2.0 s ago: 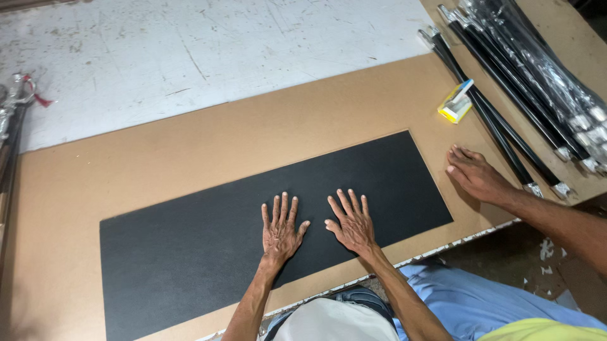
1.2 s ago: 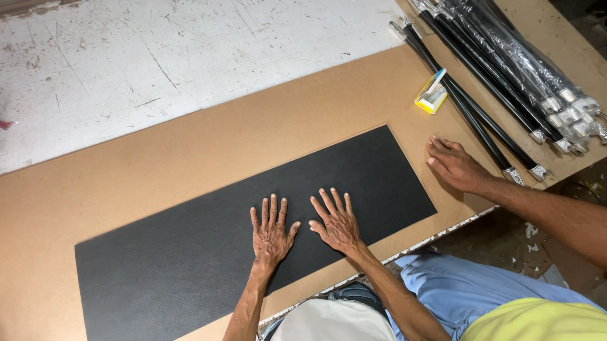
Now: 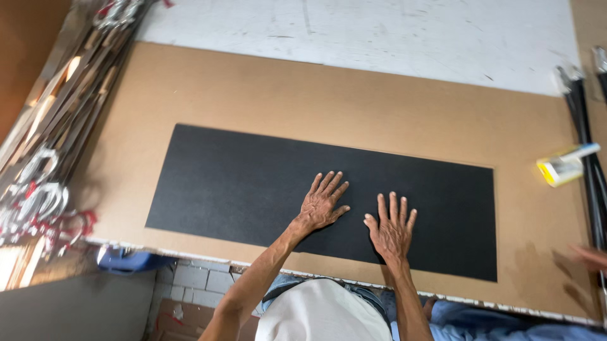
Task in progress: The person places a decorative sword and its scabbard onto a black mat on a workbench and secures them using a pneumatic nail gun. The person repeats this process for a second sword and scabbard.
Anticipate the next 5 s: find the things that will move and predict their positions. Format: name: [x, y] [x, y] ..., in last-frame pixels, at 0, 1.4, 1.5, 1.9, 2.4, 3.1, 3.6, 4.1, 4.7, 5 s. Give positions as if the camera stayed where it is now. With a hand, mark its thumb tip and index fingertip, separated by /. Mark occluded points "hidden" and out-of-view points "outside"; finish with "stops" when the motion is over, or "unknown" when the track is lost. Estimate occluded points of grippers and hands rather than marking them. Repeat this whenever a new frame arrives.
silver sword with red tassel: hidden [138, 135] [138, 135] [115, 129] [112, 83] [257, 154] [376, 162] [391, 169] [368, 184] [377, 179]
left hand: [348, 208]/[345, 183] [144, 150]/[126, 151] [142, 149]/[124, 151] [111, 139]/[108, 140] [66, 98]/[63, 112] [218, 134]/[204, 118] [362, 231]/[363, 225] [381, 210]/[366, 230] [354, 263]/[335, 246] [333, 261]/[326, 241]
right hand: [366, 218]/[381, 197] [378, 202]/[383, 197] [376, 202]/[380, 197] [384, 204]/[403, 186] [359, 195]/[380, 172] [367, 251]/[371, 253] [351, 258]/[351, 259] [352, 264]/[358, 278] [329, 269]/[328, 269] [332, 268]/[340, 255]

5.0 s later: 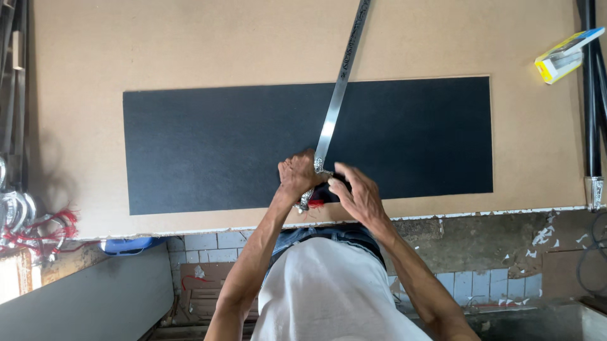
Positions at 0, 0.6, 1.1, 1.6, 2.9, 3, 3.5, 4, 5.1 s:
silver sword with red tassel: [345, 71] [336, 67] [324, 86] [283, 84] [335, 145] [330, 146] [298, 143] [334, 135] [351, 130]
left hand: [327, 179]/[313, 162] [297, 194]/[292, 177] [252, 197]/[243, 202] [159, 152]/[170, 139] [193, 164]/[178, 154] [187, 169]/[173, 159] [158, 185]/[146, 174] [170, 181]/[159, 172] [195, 160]/[182, 150]
right hand: [328, 186]/[331, 171] [311, 43]/[332, 11] unknown

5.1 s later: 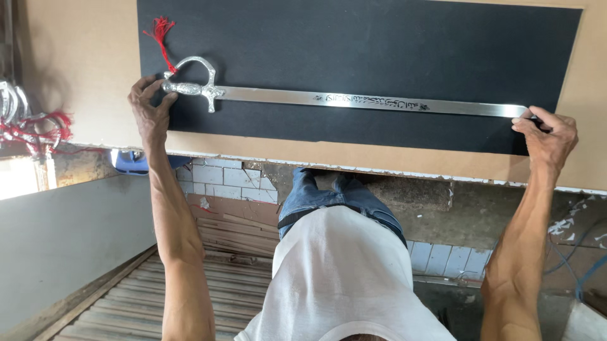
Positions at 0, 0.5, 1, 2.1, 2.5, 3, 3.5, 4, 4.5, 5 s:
black rectangular board: [353, 68] [353, 68] [353, 68] [353, 68] [365, 57] [381, 57] [392, 40] [392, 40] [387, 42] [371, 19]
silver sword with red tassel: [349, 99] [333, 110] [354, 92] [354, 92] [354, 92] [354, 92] [403, 67] [411, 56] [399, 63] [391, 32]
yellow pneumatic nail gun: hidden hidden outside outside [540, 220] [407, 207] [415, 188] [412, 181] [388, 176] [317, 144]
left hand: [178, 98]/[165, 83] [172, 95]/[158, 78] [129, 108]/[107, 97] [251, 40]/[233, 8] [302, 27]/outside [309, 42]/[294, 7] [290, 86]/[294, 67] [296, 117]/[294, 69] [277, 131]/[277, 79] [248, 91]/[263, 43]
right hand: [514, 126]/[526, 112] [514, 139]/[531, 122] [531, 119]/[551, 105] outside [514, 236]/[514, 212] [399, 223]/[407, 200] [406, 205]/[414, 180] [404, 200]/[410, 174] [379, 202]/[381, 175] [320, 173]/[315, 147]

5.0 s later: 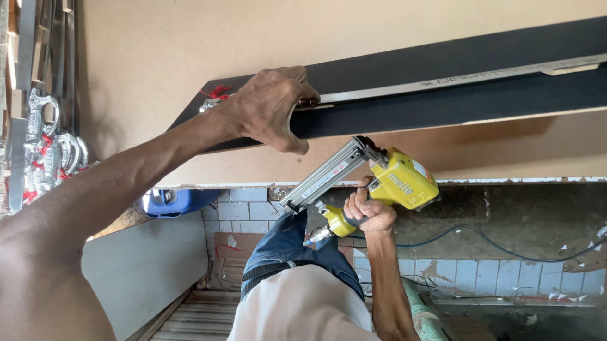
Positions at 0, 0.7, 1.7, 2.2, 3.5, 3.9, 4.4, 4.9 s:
black rectangular board: [427, 76] [398, 82] [402, 84] [440, 92] [442, 95] [482, 104] [457, 101] [471, 97]
silver sword with red tassel: [446, 81] [424, 87] [431, 95] [455, 104] [435, 120] [430, 123] [412, 121] [429, 118]
yellow pneumatic nail gun: [370, 187] [356, 183] [341, 186] [407, 206] outside outside outside outside
left hand: [298, 148]/[305, 98] [306, 159]/[316, 106] [319, 161]/[326, 109] [305, 180]/[320, 126] [508, 36]/[486, 4] [517, 182]/[511, 114] [486, 172]/[508, 116] [490, 156]/[524, 115]
right hand: [372, 209]/[363, 183] [354, 194]/[348, 173] [344, 192]/[339, 172] [410, 220]/[408, 200] outside outside outside outside

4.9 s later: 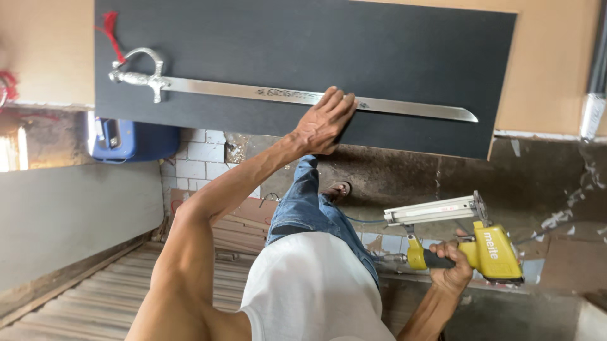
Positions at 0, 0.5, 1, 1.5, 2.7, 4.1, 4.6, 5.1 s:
black rectangular board: [299, 71] [263, 48] [235, 24] [239, 27] [262, 18] [305, 47] [297, 36] outside
silver sword with red tassel: [292, 96] [258, 62] [228, 53] [229, 59] [248, 48] outside stops
yellow pneumatic nail gun: [460, 242] [427, 188] [336, 122] [328, 116] [321, 116] [548, 28] stops
left hand: [333, 135]/[353, 97] [310, 103]/[332, 58] [287, 89]/[302, 44] [283, 90]/[302, 49] [308, 89]/[322, 55] [296, 113]/[297, 112] [313, 92]/[316, 99] outside
right hand: [452, 249]/[459, 231] [420, 207]/[421, 184] [340, 154]/[336, 133] [336, 150]/[331, 131] [331, 147]/[330, 131] outside outside outside

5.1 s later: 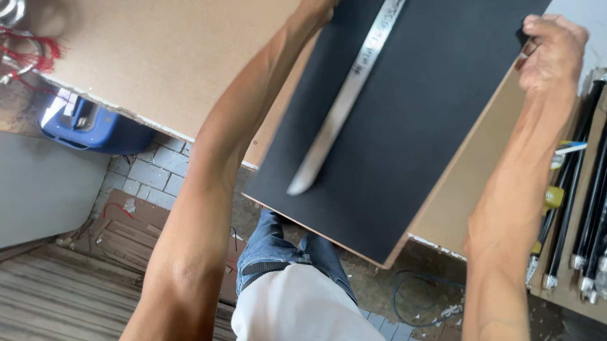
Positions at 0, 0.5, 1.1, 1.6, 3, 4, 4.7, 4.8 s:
black rectangular board: [422, 52] [319, 100] [318, 114] [360, 115] stops
black scabbard with silver ends: outside outside outside outside [410, 149] [406, 157] [359, 165] [356, 169]
left hand: [327, 5]/[319, 12] [344, 27]/[327, 22] [348, 41]/[335, 33] [355, 61]/[348, 57] [307, 117]/[293, 108] [324, 138]/[329, 119] [207, 107]/[203, 100] [206, 106]/[203, 99]
right hand: [517, 30]/[523, 28] [333, 179]/[328, 179] [587, 155]/[595, 148] [590, 115]/outside [479, 173]/[498, 169] [473, 169]/[498, 155] [477, 172]/[488, 178] [478, 168]/[489, 174]

